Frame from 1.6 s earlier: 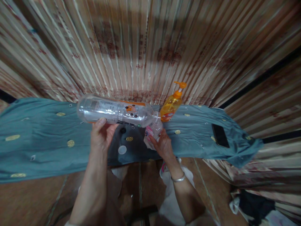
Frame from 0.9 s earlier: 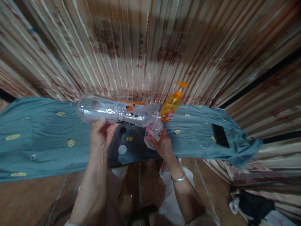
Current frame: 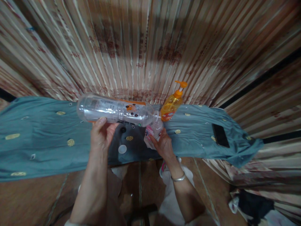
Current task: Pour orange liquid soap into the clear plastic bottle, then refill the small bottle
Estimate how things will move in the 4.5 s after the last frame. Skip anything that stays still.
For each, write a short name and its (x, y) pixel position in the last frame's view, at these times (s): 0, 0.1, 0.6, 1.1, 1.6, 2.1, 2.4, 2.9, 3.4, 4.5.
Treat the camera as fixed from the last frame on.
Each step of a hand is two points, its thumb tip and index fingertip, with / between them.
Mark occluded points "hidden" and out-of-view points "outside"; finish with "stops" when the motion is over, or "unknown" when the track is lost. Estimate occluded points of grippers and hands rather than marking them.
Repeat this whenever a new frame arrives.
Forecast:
left hand: (108, 118)/(102, 110) (108, 118)/(102, 110) (107, 118)/(103, 110) (108, 119)/(103, 114) (108, 118)/(103, 111) (108, 118)/(103, 110) (108, 118)/(103, 111) (108, 119)/(105, 115) (109, 119)/(109, 118) (110, 115)/(108, 112)

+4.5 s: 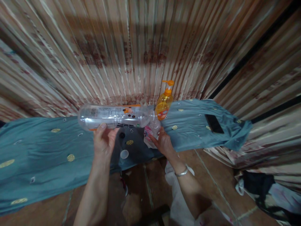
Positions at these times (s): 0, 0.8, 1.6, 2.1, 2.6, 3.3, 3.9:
large clear plastic bottle with orange label: (116, 117) (112, 118) (112, 118) stops
left hand: (108, 122)/(105, 120) (107, 124)/(105, 123) (105, 125)/(103, 121) (106, 124)/(104, 121) (106, 125)/(104, 126) stops

